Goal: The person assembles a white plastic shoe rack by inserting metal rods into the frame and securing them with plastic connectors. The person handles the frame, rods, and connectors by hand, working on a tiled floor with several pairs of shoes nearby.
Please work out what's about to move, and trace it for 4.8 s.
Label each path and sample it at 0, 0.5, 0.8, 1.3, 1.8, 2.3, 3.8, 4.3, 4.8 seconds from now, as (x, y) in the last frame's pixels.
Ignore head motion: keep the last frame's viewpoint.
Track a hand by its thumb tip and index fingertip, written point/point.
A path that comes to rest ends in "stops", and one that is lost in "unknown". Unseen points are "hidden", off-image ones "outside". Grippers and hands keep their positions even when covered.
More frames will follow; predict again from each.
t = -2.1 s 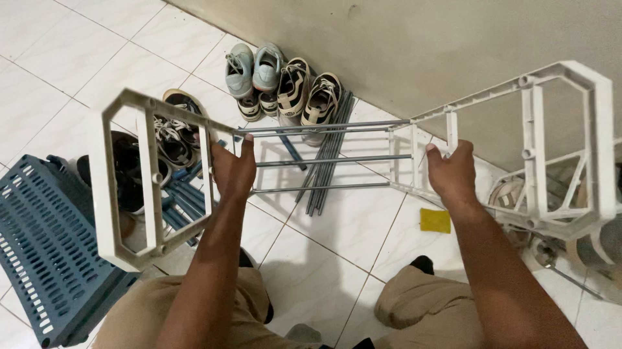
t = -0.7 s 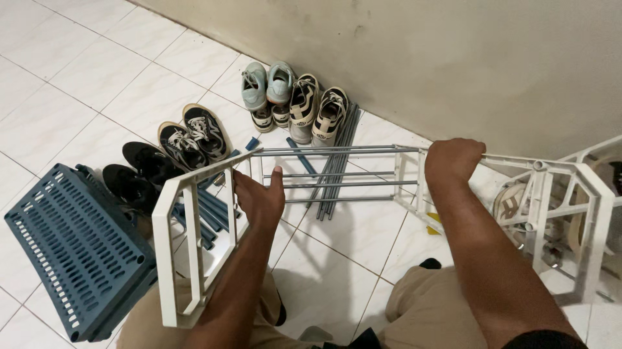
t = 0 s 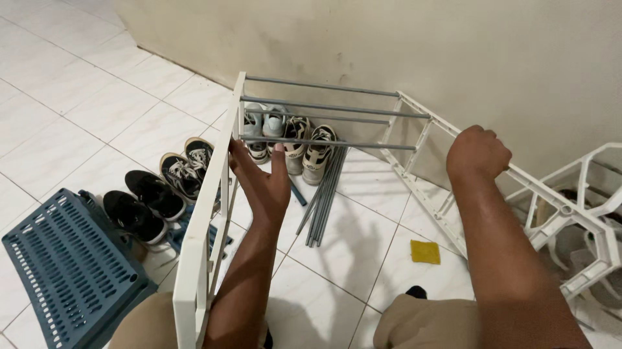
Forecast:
white plastic shoe rack frame: (335, 160) (331, 144) (324, 137) (327, 139) (319, 145) (319, 146) (358, 161) (353, 151) (350, 149)
gray metal rod: (335, 108) (331, 105) (323, 111) (327, 143) (320, 159) (323, 171) (355, 198) (354, 193) (355, 190)
gray metal rod: (321, 86) (321, 54) (313, 39) (312, 59) (305, 80) (324, 105) (387, 145) (378, 141) (363, 139)
left hand: (279, 145)/(227, 132) (259, 161)/(229, 159) (253, 171)/(231, 170) (259, 180)/(254, 175) (226, 196)/(218, 184) (224, 192)/(217, 184) (255, 212)/(242, 206) (261, 214)/(246, 212) (240, 193)/(255, 185)
right hand: (466, 148)/(476, 144) (446, 150)/(451, 158) (436, 155)/(440, 160) (426, 174)/(429, 172) (416, 186)/(421, 182) (405, 195)/(414, 191) (327, 245)/(331, 231) (262, 216)/(266, 204) (256, 210)/(262, 207)

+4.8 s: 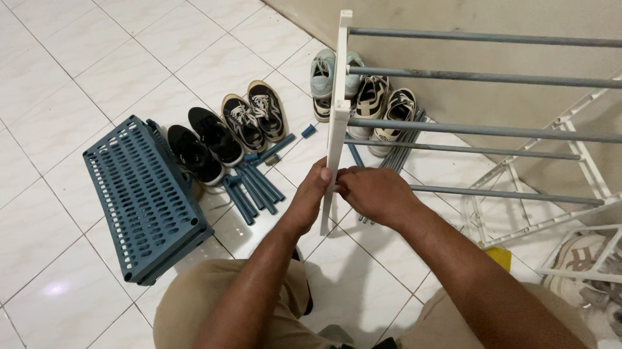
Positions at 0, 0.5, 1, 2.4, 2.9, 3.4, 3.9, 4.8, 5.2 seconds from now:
white plastic shoe rack frame: (471, 141) (470, 142) (467, 143) (466, 141) (467, 134) (446, 132) (439, 134) (427, 127) (424, 132)
gray metal rod: (466, 192) (463, 196) (464, 199) (466, 195) (459, 193) (443, 185) (420, 188) (413, 182) (406, 182)
gray metal rod: (496, 131) (489, 142) (490, 146) (493, 138) (502, 135) (490, 128) (448, 144) (419, 132) (412, 133)
left hand: (326, 170)/(336, 160) (322, 170)/(337, 175) (324, 170)/(338, 175) (325, 169)/(338, 175) (321, 168)/(333, 172) (330, 158)/(323, 168) (314, 143)/(312, 146) (472, 239)/(469, 213) (536, 219)/(532, 202)
right hand: (339, 191)/(344, 188) (337, 197)/(344, 196) (337, 194)/(345, 190) (333, 200)/(347, 190) (331, 201)/(341, 192) (389, 194)/(395, 164) (519, 245)/(536, 255) (557, 212)/(567, 192) (564, 202)/(569, 197)

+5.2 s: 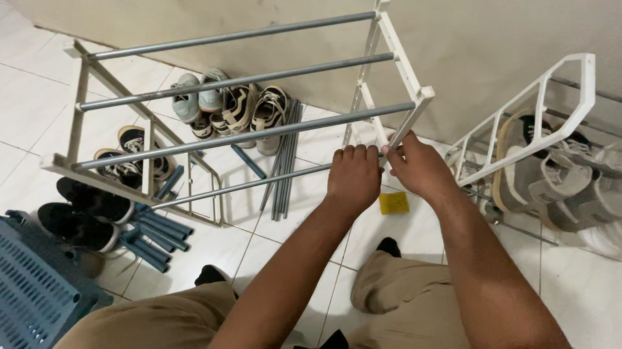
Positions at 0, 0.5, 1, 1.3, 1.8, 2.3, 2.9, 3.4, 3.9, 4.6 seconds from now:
gray metal rod: (245, 137) (233, 144) stops
left hand: (379, 171)/(371, 157) (381, 162)/(375, 158) (383, 159)/(376, 163) (380, 169)/(373, 156) (365, 166)/(367, 164) (375, 172)/(373, 161) (378, 161)/(374, 162) (380, 167)/(378, 157) (381, 161)/(377, 164) (350, 170)/(351, 166)

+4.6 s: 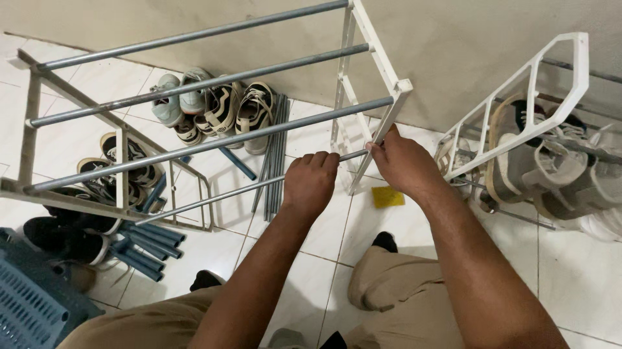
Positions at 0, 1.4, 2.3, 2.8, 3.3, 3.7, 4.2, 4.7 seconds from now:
left hand: (332, 167)/(333, 163) (271, 184)/(270, 176) (271, 185)/(271, 179) (276, 182)/(270, 179) (275, 182)/(271, 180) (274, 182)/(271, 178) (276, 182)/(270, 184) (276, 186)/(271, 184)

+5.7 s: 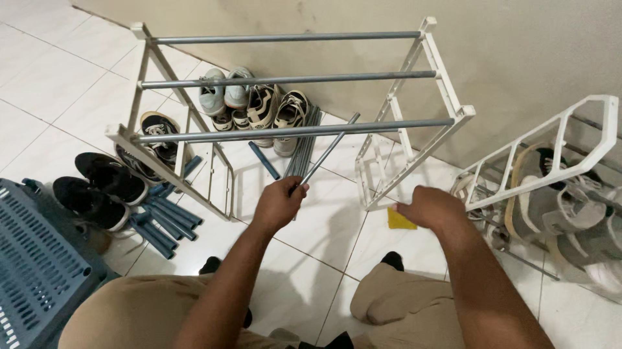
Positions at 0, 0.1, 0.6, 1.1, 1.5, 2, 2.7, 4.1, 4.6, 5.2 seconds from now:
white plastic shoe rack frame: (294, 121) (294, 121) (294, 121) (294, 121) (294, 121) (294, 121) (294, 121) (271, 136) (278, 133) (280, 133)
gray metal rod: (300, 186) (304, 191) (316, 225) (314, 240) (321, 233) (308, 198) (307, 170) (137, 202) stops
gray metal rod: (294, 131) (294, 131) (294, 131) (294, 131) (294, 131) (294, 131) (294, 131) (294, 131) (336, 137) (336, 139)
left hand: (307, 185)/(303, 185) (310, 188)/(310, 187) (315, 204)/(319, 203) (309, 217)/(313, 219) (290, 219)/(276, 205) (260, 210)/(245, 196) (261, 211)/(247, 185) (122, 142)/(144, 130) (170, 140)/(183, 126) (186, 156)/(183, 128)
right hand: (394, 209)/(420, 208) (371, 227)/(389, 220) (330, 269)/(340, 265) (326, 275)/(337, 277) (325, 249)/(334, 254) (306, 218)/(312, 225) (304, 188)/(308, 193) (184, 180)/(188, 157) (177, 160)/(187, 148) (187, 159)/(196, 144)

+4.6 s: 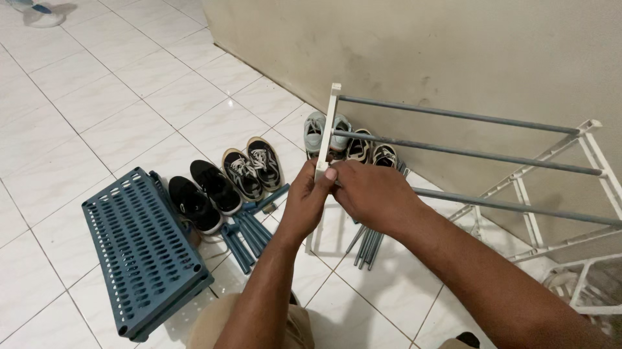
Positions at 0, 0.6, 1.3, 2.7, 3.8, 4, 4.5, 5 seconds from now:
white plastic shoe rack frame: (437, 189) (437, 189) (438, 187) (433, 186) (436, 182) (435, 176) (437, 187) (403, 183)
gray metal rod: (476, 202) (476, 203) (474, 202) (471, 199) (470, 198) (457, 192) (449, 193) (409, 188)
left hand: (331, 171)/(334, 160) (337, 187)/(336, 162) (337, 185)/(336, 160) (317, 175)/(332, 162) (317, 170)/(331, 157) (314, 172)/(327, 157) (322, 180)/(306, 157) (559, 242)/(568, 211)
right hand: (336, 190)/(343, 181) (340, 190)/(347, 179) (337, 187)/(349, 181) (327, 189)/(341, 185) (326, 191)/(343, 187) (324, 190)/(339, 186) (495, 205)/(528, 187) (612, 212)/(572, 201)

